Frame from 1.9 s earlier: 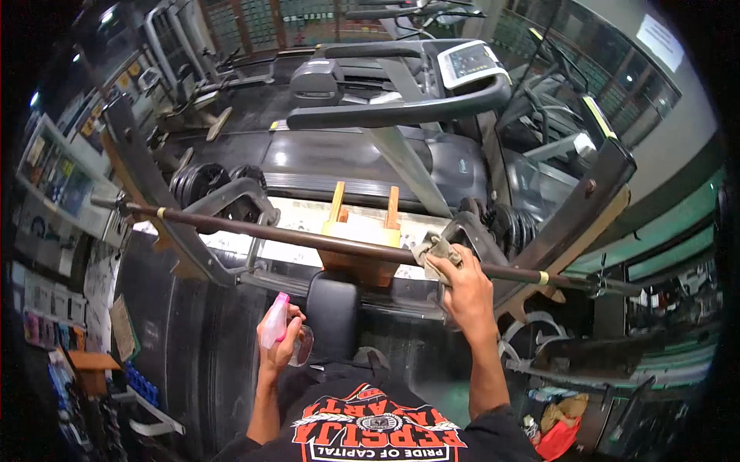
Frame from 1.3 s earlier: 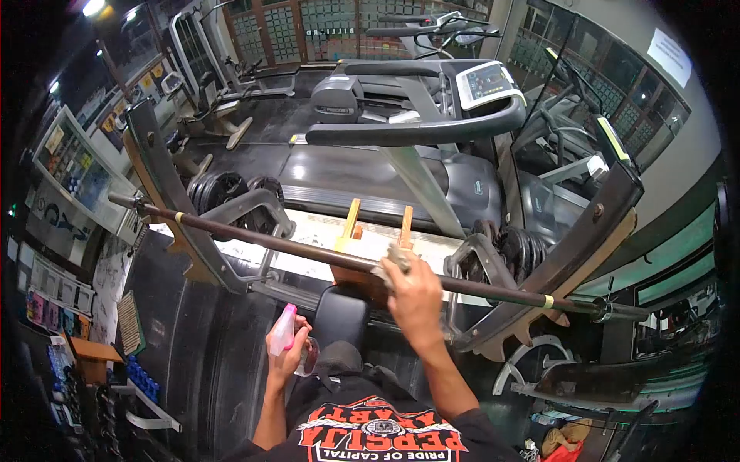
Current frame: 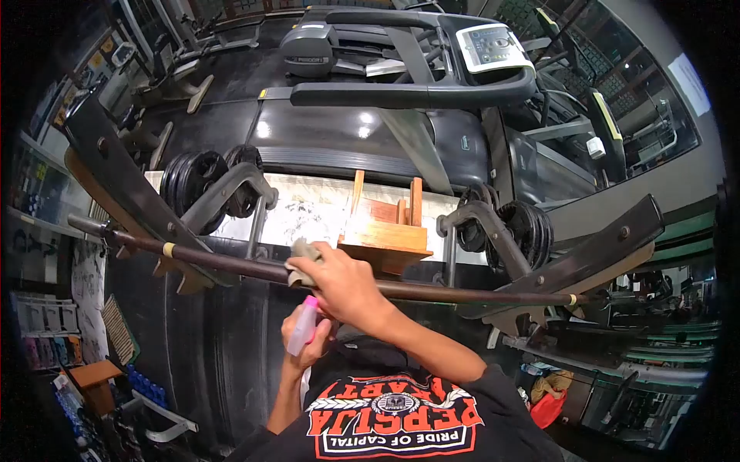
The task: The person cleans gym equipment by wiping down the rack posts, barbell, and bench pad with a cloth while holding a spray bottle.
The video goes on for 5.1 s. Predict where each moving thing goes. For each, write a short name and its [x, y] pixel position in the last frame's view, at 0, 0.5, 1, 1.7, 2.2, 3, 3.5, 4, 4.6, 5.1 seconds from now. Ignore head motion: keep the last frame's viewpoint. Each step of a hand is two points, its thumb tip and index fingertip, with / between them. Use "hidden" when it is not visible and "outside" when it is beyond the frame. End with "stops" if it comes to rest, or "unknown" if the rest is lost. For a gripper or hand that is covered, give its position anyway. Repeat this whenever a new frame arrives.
pink and white spray bottle: [303, 327] [314, 347] [414, 373] [424, 376] [430, 376] [434, 376] [429, 382] [421, 380] [438, 374] [433, 378]
khaki cleaning cloth: [302, 263] [409, 282] [543, 292] [529, 294] [532, 299] [539, 298] [465, 293] [452, 292] [560, 294] [550, 290]
left hand: [325, 319]/[323, 311] [337, 335]/[335, 327] [431, 362]/[431, 356] [440, 366]/[441, 361] [445, 369]/[444, 363] [449, 369]/[449, 364] [446, 373]/[445, 368] [436, 370]/[435, 365] [453, 366]/[454, 361] [448, 371]/[448, 366]
right hand: [316, 285]/[296, 260] [426, 304]/[404, 288] [550, 319]/[547, 299] [544, 293]/[554, 276] [540, 302]/[549, 288] [538, 309]/[553, 287] [476, 292]/[471, 282] [458, 296]/[453, 285] [567, 305]/[563, 290] [554, 299]/[553, 286]

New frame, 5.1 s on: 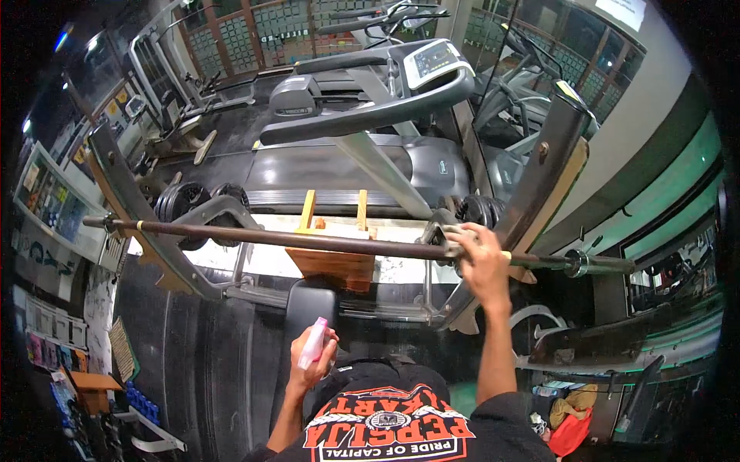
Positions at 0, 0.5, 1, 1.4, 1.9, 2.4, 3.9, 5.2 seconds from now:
pink and white spray bottle: [313, 344] [332, 337] [338, 337] [335, 331] [321, 340] [302, 352] [321, 336] [362, 335]
khaki cleaning cloth: [454, 243] [501, 248] [398, 259] [466, 294] [389, 275] [269, 268] [343, 245] [401, 246]
left hand: [333, 341]/[330, 333] [354, 335]/[351, 328] [358, 334]/[355, 327] [355, 327]/[352, 321] [342, 335]/[339, 327] [321, 345]/[317, 338] [341, 331]/[338, 323] [384, 335]/[382, 326]
right hand: [468, 255]/[454, 235] [515, 264]/[503, 241] [405, 265]/[396, 241] [484, 287]/[476, 276] [397, 269]/[390, 261] [272, 268]/[270, 264] [355, 249]/[339, 241] [404, 257]/[395, 232]

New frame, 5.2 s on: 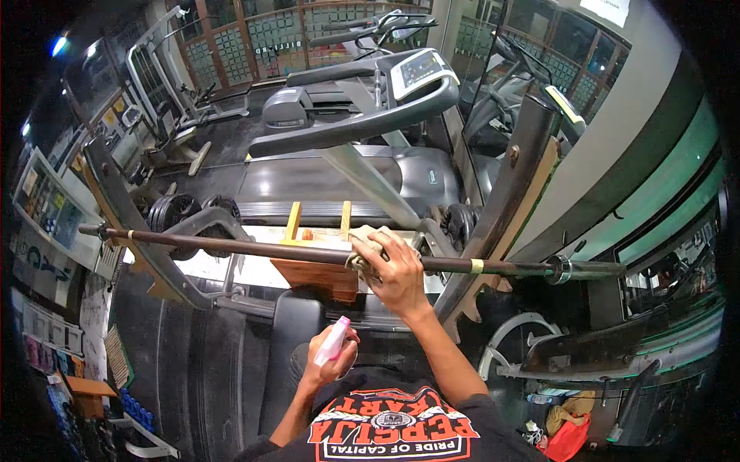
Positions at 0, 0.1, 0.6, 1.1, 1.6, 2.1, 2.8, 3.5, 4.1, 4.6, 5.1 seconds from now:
pink and white spray bottle: [332, 342] [331, 340] [322, 343] [325, 341] [329, 350] [345, 350] [366, 349] [373, 356] [410, 426] [423, 442] [470, 408]
khaki cleaning cloth: [365, 255] [363, 255] [423, 253] [439, 259] [487, 260] [479, 264] [481, 264] [452, 279] [503, 373] [518, 386] [545, 363]
left hand: [353, 343]/[351, 334] [352, 341]/[350, 333] [343, 342]/[342, 334] [345, 342]/[344, 336] [349, 352]/[348, 344] [365, 352]/[363, 344] [385, 353]/[382, 345] [392, 360]/[390, 352] [433, 425]/[426, 418] [442, 436]/[438, 431] [486, 399]/[486, 395]
right hand: [370, 266]/[358, 242] [371, 267]/[365, 238] [437, 267]/[420, 250] [447, 278]/[439, 254] [488, 280]/[491, 256] [496, 274]/[504, 252] [489, 276]/[488, 254] [462, 295]/[457, 273] [520, 373]/[518, 358] [534, 383]/[534, 370] [556, 365]/[555, 358]

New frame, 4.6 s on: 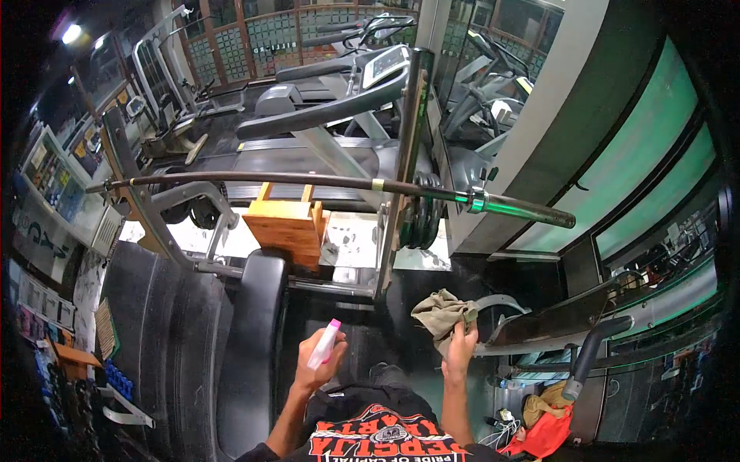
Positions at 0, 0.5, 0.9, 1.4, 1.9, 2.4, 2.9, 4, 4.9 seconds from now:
pink and white spray bottle: [324, 345] [368, 310] [387, 275] [401, 218] [378, 224] [364, 230] [353, 241] [353, 248] [369, 239]
khaki cleaning cloth: [443, 318] [469, 292] [463, 273] [460, 241] [410, 191] [440, 192] [364, 183] [405, 191] [430, 198]
left hand: [344, 343]/[340, 337] [388, 306]/[387, 300] [407, 272]/[402, 266] [415, 218]/[409, 219] [397, 224]/[392, 221] [380, 228]/[377, 223] [371, 239]/[367, 231] [371, 249]/[367, 236] [386, 241]/[384, 233]
right hand: [460, 315]/[461, 303] [482, 295]/[481, 288] [479, 274]/[478, 265] [473, 243]/[472, 232] [414, 205]/[406, 186] [451, 207]/[435, 193] [371, 190]/[358, 179] [433, 199]/[408, 186] [444, 214]/[432, 196]

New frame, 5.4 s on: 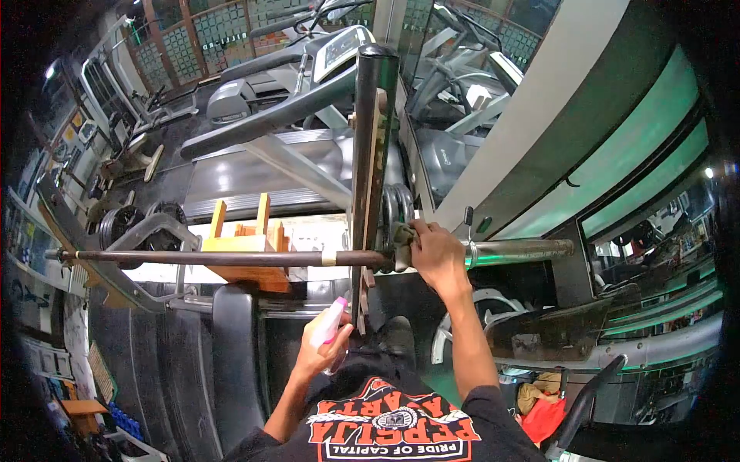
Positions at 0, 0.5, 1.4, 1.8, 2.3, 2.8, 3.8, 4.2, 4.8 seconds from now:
pink and white spray bottle: [328, 325] [315, 329] [312, 336] [314, 335] [313, 336] [314, 338] [366, 312] [432, 304] [465, 293]
khaki cleaning cloth: [404, 244] [412, 265] [420, 284] [411, 258] [390, 271] [395, 251] [427, 282] [530, 253] [539, 257]
left hand: [351, 326]/[347, 316] [337, 330]/[333, 316] [334, 337]/[326, 309] [337, 336]/[331, 319] [337, 338]/[333, 318] [343, 341]/[341, 330] [399, 313]/[393, 301] [451, 310]/[445, 304] [480, 293]/[472, 292]
right hand: [419, 243]/[415, 226] [422, 285]/[414, 265] [431, 286]/[422, 272] [417, 274]/[415, 253] [402, 289]/[391, 276] [409, 266]/[396, 250] [443, 285]/[437, 266] [544, 259]/[545, 248] [550, 265]/[553, 256]

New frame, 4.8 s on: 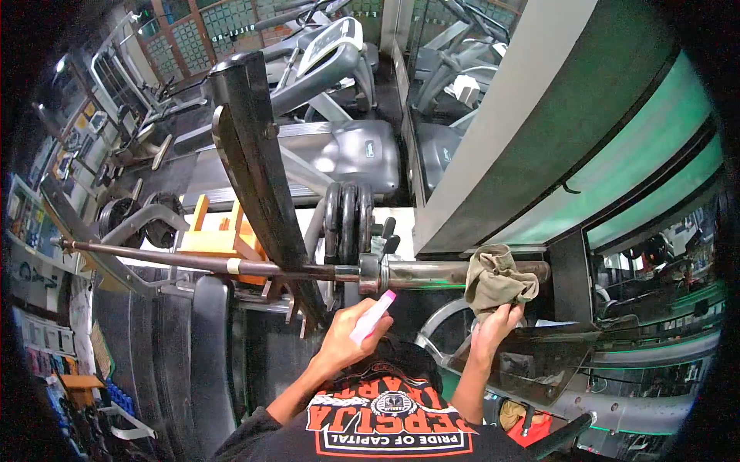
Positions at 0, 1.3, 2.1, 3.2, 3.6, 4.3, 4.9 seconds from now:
pink and white spray bottle: [372, 318] [335, 318] [340, 326] [291, 319] [259, 290] [227, 228] [237, 286]
khaki cleaning cloth: [497, 281] [415, 272] [391, 278] [423, 273] [412, 228] [401, 206] [220, 107]
left hand: [390, 320]/[384, 318] [359, 316]/[358, 310] [363, 319]/[362, 313] [326, 310]/[307, 295] [287, 275]/[275, 274] [255, 209]/[247, 217] [263, 262]/[255, 261]
right hand: [509, 293]/[518, 280] [420, 294]/[407, 271] [400, 290]/[391, 271] [432, 291]/[440, 268] [429, 243]/[442, 224] [422, 219]/[435, 195] [253, 130]/[236, 101]

